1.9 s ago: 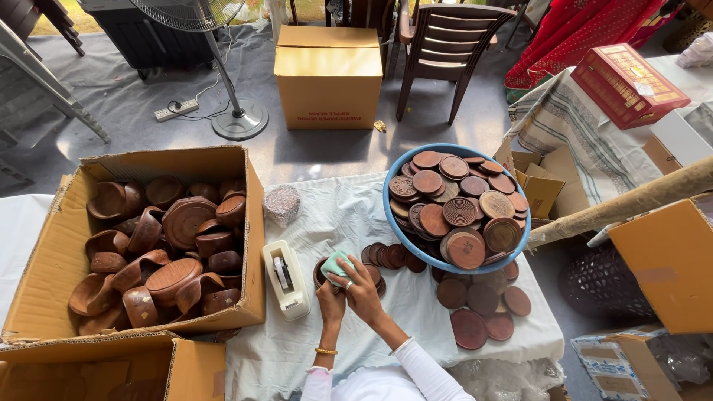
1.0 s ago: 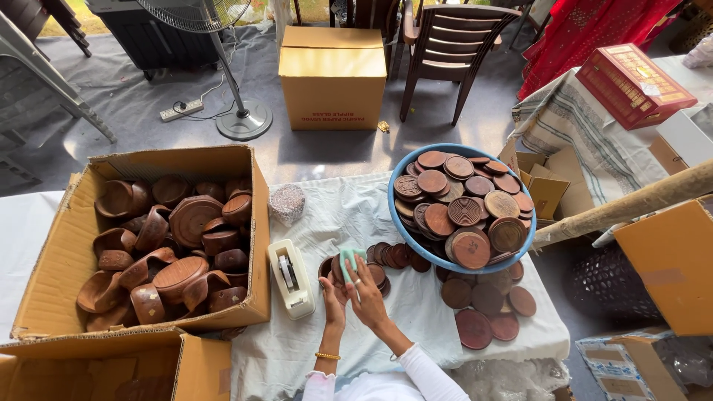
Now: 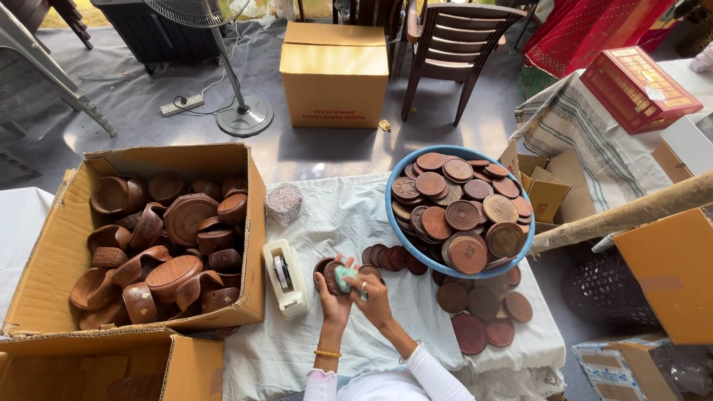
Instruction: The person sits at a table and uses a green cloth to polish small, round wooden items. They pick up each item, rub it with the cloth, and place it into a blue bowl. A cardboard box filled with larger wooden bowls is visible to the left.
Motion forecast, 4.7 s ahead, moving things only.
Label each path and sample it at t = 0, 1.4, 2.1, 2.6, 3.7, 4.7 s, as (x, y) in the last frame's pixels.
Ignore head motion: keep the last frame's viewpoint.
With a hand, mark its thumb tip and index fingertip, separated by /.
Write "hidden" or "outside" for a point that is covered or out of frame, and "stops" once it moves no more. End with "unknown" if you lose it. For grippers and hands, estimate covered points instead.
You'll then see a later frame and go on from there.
green cloth: (345, 277) (381, 289) (381, 291) (380, 294) (373, 267) (338, 269)
round wooden coaster: (370, 274) (370, 274) (370, 274) (370, 274) (366, 283) (332, 264)
left hand: (315, 272)/(339, 255) (329, 276)/(332, 273) (324, 266)/(321, 258) (325, 267)/(326, 269) (350, 278)/(352, 269) (315, 255)/(347, 242)
right hand: (354, 287)/(347, 273) (382, 290)/(380, 281) (383, 289)/(380, 283) (382, 291)/(381, 286) (362, 273)/(374, 266) (343, 278)/(339, 266)

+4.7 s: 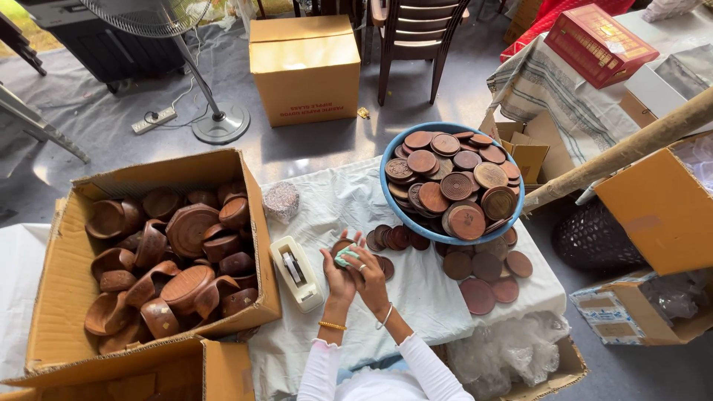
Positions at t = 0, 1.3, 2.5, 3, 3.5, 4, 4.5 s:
green cloth: (345, 257) (359, 249) (345, 264) (352, 259) (355, 256) stops
round wooden coaster: (342, 251) (353, 257) (359, 259) (358, 261) (349, 259) stops
left hand: (320, 247)/(349, 232) (338, 248)/(363, 236) (341, 255)/(353, 240) (345, 257)/(361, 245) (339, 254)/(350, 248) (340, 256)/(349, 242) (345, 260)/(356, 247)
right hand: (351, 266)/(346, 255) (358, 260)/(352, 249) (346, 281)/(338, 263) (346, 278)/(345, 253) (345, 278)/(350, 249) (351, 276)/(351, 249) (355, 270)/(357, 247)

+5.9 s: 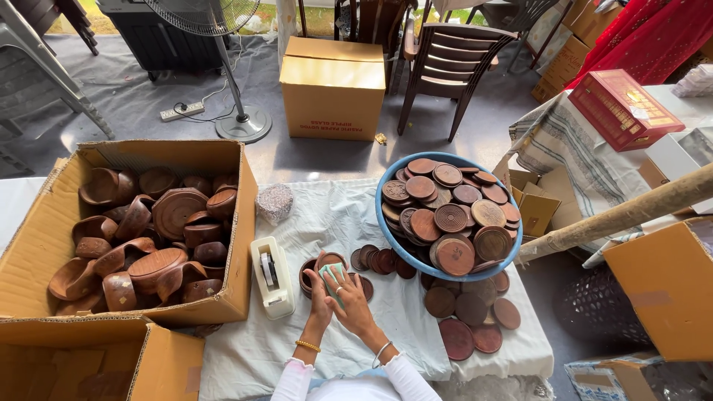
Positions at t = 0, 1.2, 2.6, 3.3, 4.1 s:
green cloth: (332, 273) (351, 263) (346, 271) (354, 276) (354, 279)
round wooden coaster: (331, 266) (341, 272) (337, 282) (339, 277) (343, 273)
left hand: (303, 270)/(325, 252) (338, 276)/(343, 260) (341, 284)/(339, 279) (345, 282)/(342, 274) (337, 277)/(334, 269)
right hand: (324, 297)/(324, 271) (347, 276)/(348, 253) (345, 283)/(332, 272) (350, 279)/(352, 257) (351, 279)/(359, 256)

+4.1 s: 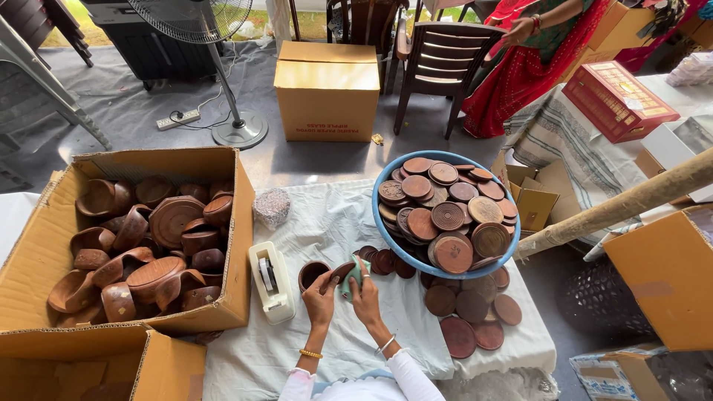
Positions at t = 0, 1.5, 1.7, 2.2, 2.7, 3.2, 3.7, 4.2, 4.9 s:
green cloth: (352, 278) (347, 280) (333, 280) (338, 271) (345, 267) (334, 276) (326, 281) (322, 282) (336, 280)
round wooden coaster: (341, 273) (328, 272) (332, 278) (331, 280) hidden hidden hidden hidden (324, 278)
left hand: (335, 277)/(332, 270) (331, 275)/(317, 260) (318, 268)/(333, 258) (317, 267)/(344, 260) (325, 270)/(341, 262) (322, 269)/(337, 261) (316, 268)/(331, 259) (308, 270)/(326, 260) (299, 268)/(331, 262)
right hand: (349, 278)/(357, 255) (343, 282)/(350, 264) (335, 290)/(331, 267) (334, 287)/(327, 268) (340, 280)/(344, 257) (328, 289)/(335, 261) (323, 303)/(323, 270) (317, 308)/(317, 274) (321, 297)/(336, 265)

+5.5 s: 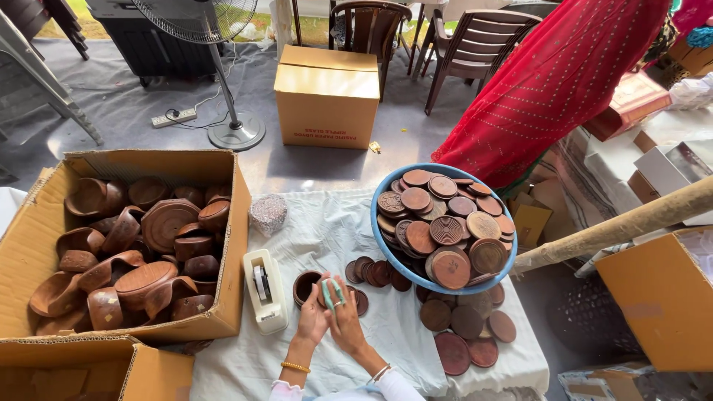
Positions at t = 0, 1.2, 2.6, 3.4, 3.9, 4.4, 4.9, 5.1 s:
left hand: (315, 285)/(333, 275) (302, 277)/(329, 264) (320, 284)/(327, 275) (301, 286)/(328, 275) (306, 284)/(326, 276) (308, 286)/(320, 279) (321, 289)/(330, 282) (308, 291)/(334, 284)
right hand: (329, 306)/(331, 280) (314, 318)/(314, 290) (326, 306)/(329, 281) (329, 302)/(334, 277) (330, 303)/(335, 280) (324, 312)/(324, 288) (327, 310)/(323, 287) (334, 299)/(335, 277)

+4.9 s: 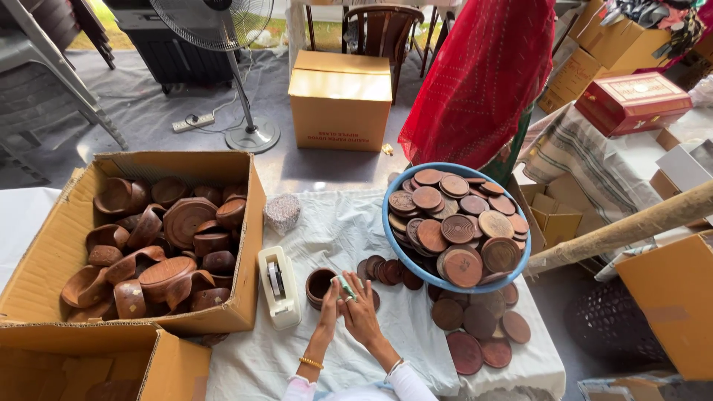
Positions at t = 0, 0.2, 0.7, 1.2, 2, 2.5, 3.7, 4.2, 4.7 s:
green cloth: (346, 288) (349, 282) (348, 281) (347, 280) (357, 278) (363, 279) (337, 298) (338, 302) (340, 293)
round wooden coaster: (340, 292) (339, 290) (340, 281) (340, 273) (348, 290) (346, 287) (338, 285) (338, 285) (335, 298)
left hand: (332, 281)/(341, 275) (320, 283)/(345, 278) (317, 280)/(342, 272) (317, 276)/(340, 264) (350, 290)/(349, 282) (345, 289)/(344, 280) (312, 277)/(349, 268) (319, 274)/(346, 267) (328, 278)/(352, 275)
right hand: (338, 300)/(334, 278) (345, 291)/(345, 269) (347, 290)/(349, 268) (344, 291)/(350, 267) (353, 284)/(344, 271) (361, 283)/(356, 270) (341, 307)/(334, 295) (341, 310)/(332, 297) (340, 306)/(336, 290)

